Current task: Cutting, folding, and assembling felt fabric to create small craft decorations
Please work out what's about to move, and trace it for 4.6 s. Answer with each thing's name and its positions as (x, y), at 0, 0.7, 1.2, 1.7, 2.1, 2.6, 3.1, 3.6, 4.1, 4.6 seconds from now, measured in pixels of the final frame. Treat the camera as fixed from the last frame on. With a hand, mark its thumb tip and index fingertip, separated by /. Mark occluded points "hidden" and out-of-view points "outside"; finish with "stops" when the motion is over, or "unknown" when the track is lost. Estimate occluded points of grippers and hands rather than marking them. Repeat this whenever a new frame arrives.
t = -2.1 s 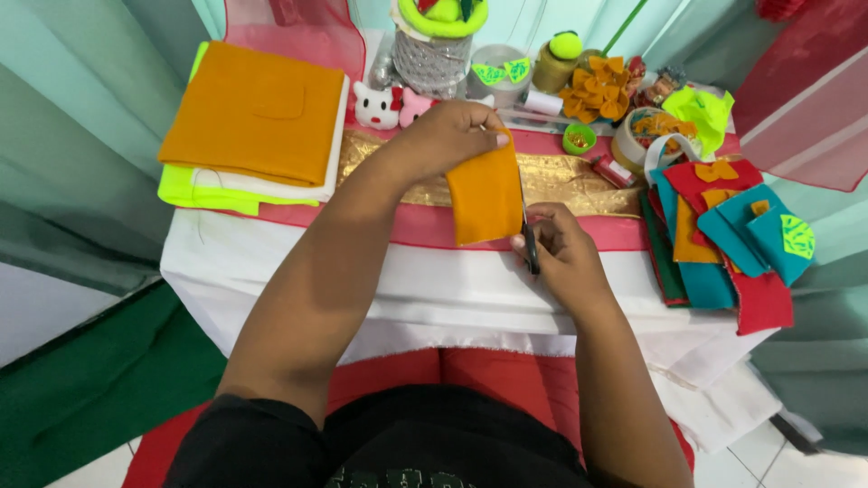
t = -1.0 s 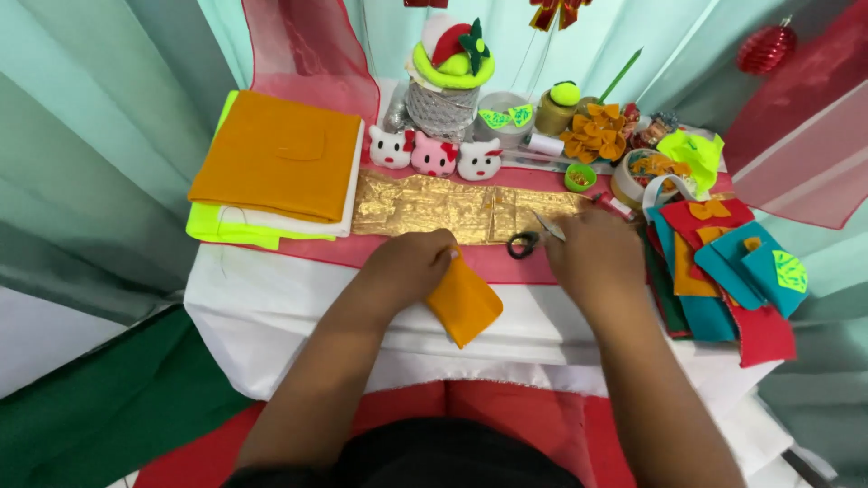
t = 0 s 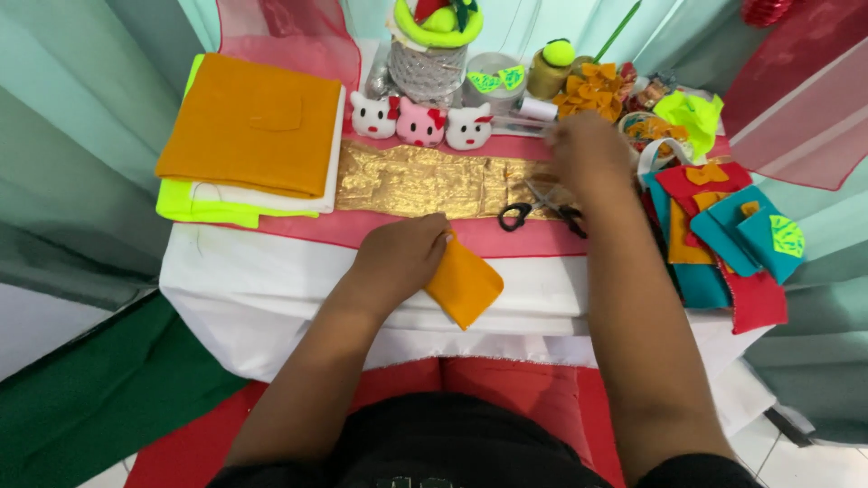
small orange felt rectangle: (464, 283) (462, 283) (459, 285) (461, 284) (461, 289) (463, 288) (489, 162) (478, 194) stops
left hand: (443, 237)/(443, 239) (445, 238)/(445, 237) (441, 238)/(443, 238) (448, 240)/(445, 235) (446, 247)/(445, 241) (449, 243)/(452, 240) (477, 117)/(480, 114) (491, 142)/(499, 131) (489, 145)/(495, 145) (490, 153)/(494, 157)
right hand: (562, 150)/(557, 150) (514, 172)/(510, 165) (518, 176)/(507, 169) (635, 128)/(671, 111) (515, 151)/(519, 150) (480, 175)/(481, 172) (552, 132)/(552, 122) (514, 140)/(510, 114) (505, 141)/(499, 128) (502, 143)/(503, 145)

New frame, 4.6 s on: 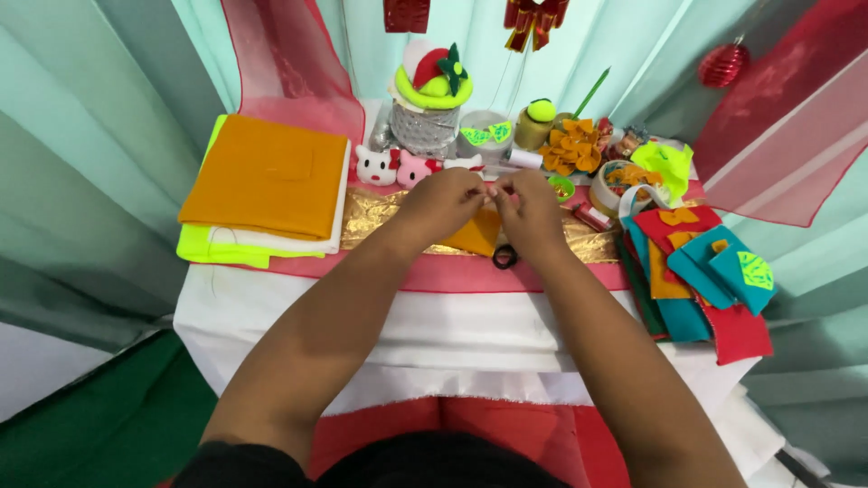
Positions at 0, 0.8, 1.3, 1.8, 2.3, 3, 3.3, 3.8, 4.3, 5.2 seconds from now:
large folded orange felt sheet: (267, 178) (267, 178) (267, 178) (267, 178) (267, 178) (267, 178) (267, 178) (267, 178) (267, 178) (286, 175)
left hand: (481, 196)/(484, 199) (487, 202)/(494, 198) (479, 197)/(484, 199) (476, 198)/(481, 199) (482, 207)/(484, 208) (477, 210)/(485, 209) (466, 200)/(472, 201) (467, 227)/(471, 224) (446, 219)/(453, 198) (261, 166)/(209, 138)
right hand: (491, 187)/(493, 189) (505, 180)/(501, 181) (539, 171)/(538, 172) (646, 162)/(645, 167) (579, 164)/(611, 152) (494, 201)/(494, 198) (520, 188)/(522, 186) (531, 198)/(531, 200) (530, 215)/(529, 210) (503, 273)/(502, 258)

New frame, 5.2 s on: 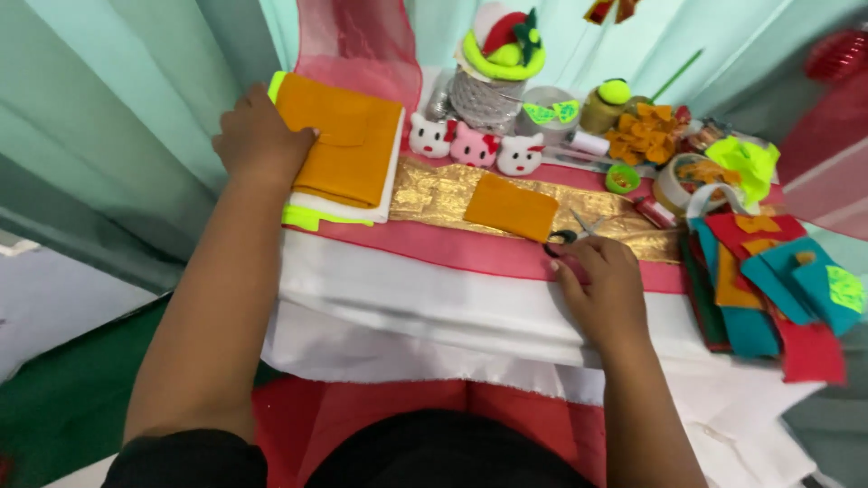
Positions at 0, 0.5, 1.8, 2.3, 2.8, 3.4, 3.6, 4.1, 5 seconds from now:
large folded orange felt sheet: (339, 140) (318, 130) (275, 138) (271, 168) (561, 254) (565, 291) (563, 286) (557, 292) (602, 265)
left hand: (314, 128)/(265, 93) (276, 113)/(268, 114) (251, 132)/(253, 127) (230, 181)/(235, 153) (513, 242)/(504, 237) (528, 281)/(533, 273) (522, 264)/(524, 266) (529, 272)/(526, 265) (515, 266)/(512, 235)
right hand: (557, 264)/(557, 247) (553, 269)/(553, 258) (552, 267)/(553, 255) (554, 267)/(554, 252) (625, 261)/(599, 253) (611, 270)/(626, 239) (609, 262)/(621, 238) (600, 264)/(609, 238) (664, 255)/(679, 236)

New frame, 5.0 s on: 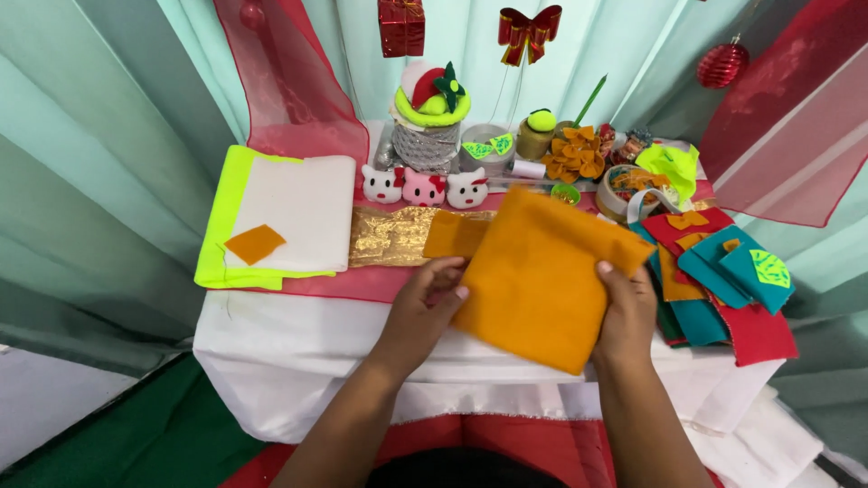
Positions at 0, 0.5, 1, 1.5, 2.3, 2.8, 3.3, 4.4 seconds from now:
large folded orange felt sheet: (545, 278) (493, 288) (484, 265) (488, 263) (487, 261) (282, 205) stops
left hand: (466, 291)/(461, 262) (432, 275)/(430, 235) (451, 287)/(400, 219) (446, 271)/(425, 224) (458, 281)/(452, 237) (228, 204)/(224, 170) (227, 188)/(194, 153) (475, 197)/(495, 194)
right hand: (597, 260)/(609, 241) (545, 332)/(524, 329) (575, 294)/(568, 277) (494, 311)/(485, 309) (453, 376)/(445, 330) (474, 339)/(465, 333) (495, 328)/(484, 325) (612, 168)/(620, 154)

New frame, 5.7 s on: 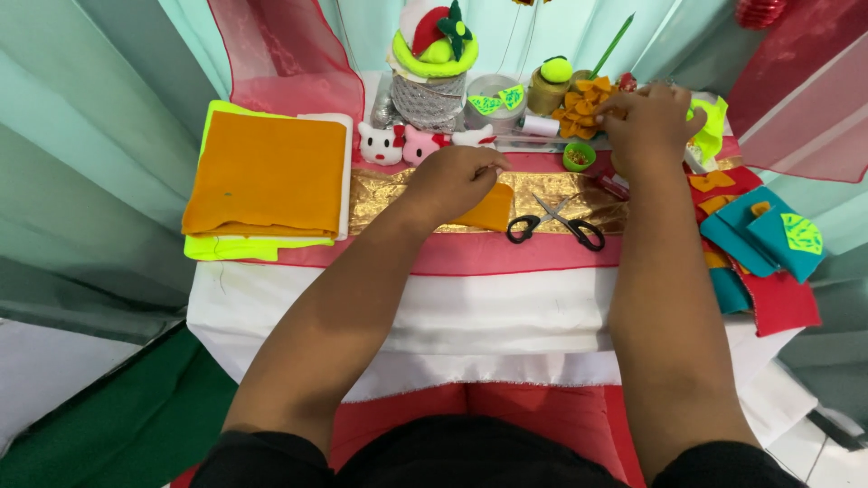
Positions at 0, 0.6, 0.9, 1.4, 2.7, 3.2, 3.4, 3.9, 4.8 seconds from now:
small orange felt rectangle: (487, 209) (487, 209) (487, 209) (487, 209) (487, 209) (487, 209) (487, 209) (469, 211) (480, 152)
small teal felt bow: hidden hidden hidden hidden (623, 98) (522, 201) (522, 201) (520, 163) (485, 155)
left hand: (487, 167)/(508, 171) (490, 169)/(510, 171) (489, 170)/(511, 172) (490, 171)/(511, 173) (491, 164)/(514, 163) (479, 175)/(495, 158) (469, 171)/(481, 167) (447, 204)/(441, 192) (469, 130)/(473, 121)
right hand: (607, 112)/(601, 112) (623, 129)/(615, 129) (603, 129)/(608, 125) (595, 134)/(591, 130) (638, 99)/(646, 91) (529, 151)/(516, 144) (536, 170)/(528, 171) (527, 170)/(527, 166) (502, 152)/(499, 149)

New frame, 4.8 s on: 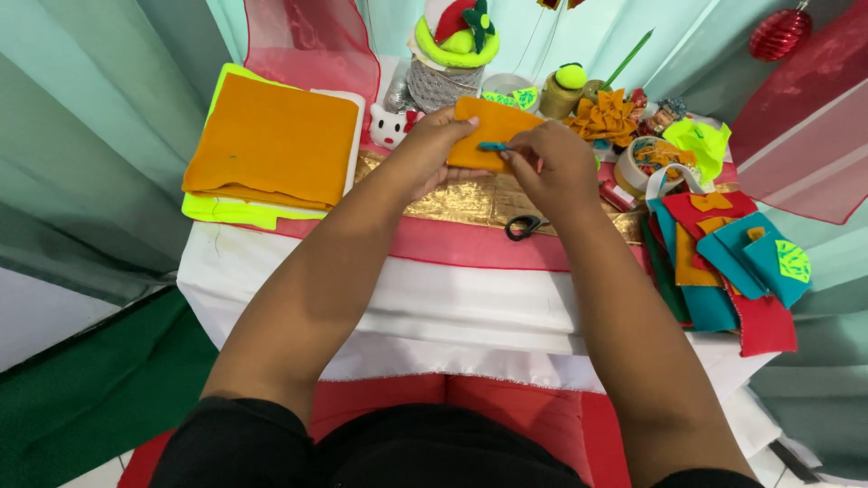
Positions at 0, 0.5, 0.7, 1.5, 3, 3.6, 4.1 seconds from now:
small orange felt rectangle: (495, 131) (497, 115) (497, 117) (489, 133) (495, 114) (500, 114) (506, 136)
left hand: (481, 121)/(485, 114) (493, 131)/(484, 106) (495, 133)/(487, 110) (487, 121)/(487, 116) (490, 127)/(478, 108) (498, 133)/(484, 108) (485, 132)/(494, 122)
right hand: (510, 147)/(508, 143) (526, 135)/(520, 131) (517, 140)/(514, 134) (517, 154)/(506, 158) (561, 127)/(575, 108) (514, 141)/(517, 137) (532, 144)/(527, 144)

